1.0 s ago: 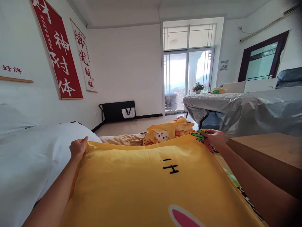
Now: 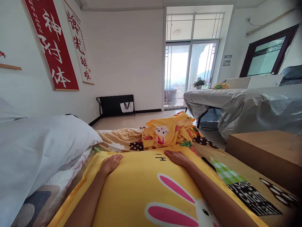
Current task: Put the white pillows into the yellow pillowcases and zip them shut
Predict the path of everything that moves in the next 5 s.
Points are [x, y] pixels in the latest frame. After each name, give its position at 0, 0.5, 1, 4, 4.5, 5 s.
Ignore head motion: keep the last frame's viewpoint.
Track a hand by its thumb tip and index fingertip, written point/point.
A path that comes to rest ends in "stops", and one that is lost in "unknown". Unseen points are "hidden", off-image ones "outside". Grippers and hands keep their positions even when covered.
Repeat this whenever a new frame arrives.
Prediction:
pillow in yellow rabbit pillowcase: [149, 195] [149, 199] [149, 204] [154, 225] [148, 210] [149, 209]

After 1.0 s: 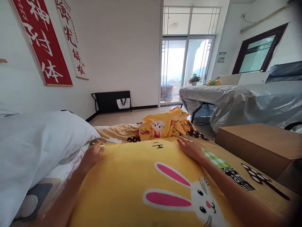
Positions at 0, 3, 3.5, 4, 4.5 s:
pillow in yellow rabbit pillowcase: [146, 189] [151, 203] [145, 194] [147, 193] [146, 184]
left hand: [104, 147]/[104, 143] [124, 210]/[136, 187] [98, 208]/[93, 188] unknown
right hand: [178, 140]/[177, 138] [174, 195]/[167, 174] [201, 190]/[195, 172] [201, 166]/[196, 157] [146, 151]/[146, 146]

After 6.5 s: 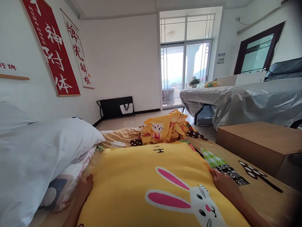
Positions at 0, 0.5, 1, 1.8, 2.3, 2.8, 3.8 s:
pillow in yellow rabbit pillowcase: [151, 189] [150, 185] [149, 181] [152, 196] [151, 196] [148, 185] [151, 179]
left hand: [90, 173]/[92, 178] [95, 168]/[99, 161] [146, 153]/[143, 152] unknown

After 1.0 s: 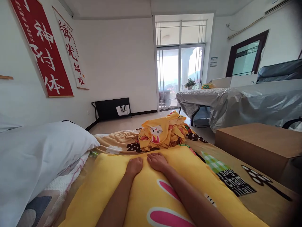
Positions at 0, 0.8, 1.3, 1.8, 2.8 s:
pillow in yellow rabbit pillowcase: [149, 192] [151, 208] [150, 207] [147, 198] [150, 190]
right hand: [148, 155]/[148, 158] [173, 155]/[173, 155] [185, 155]/[186, 153] [155, 149]/[156, 153] [185, 147]/[185, 144]

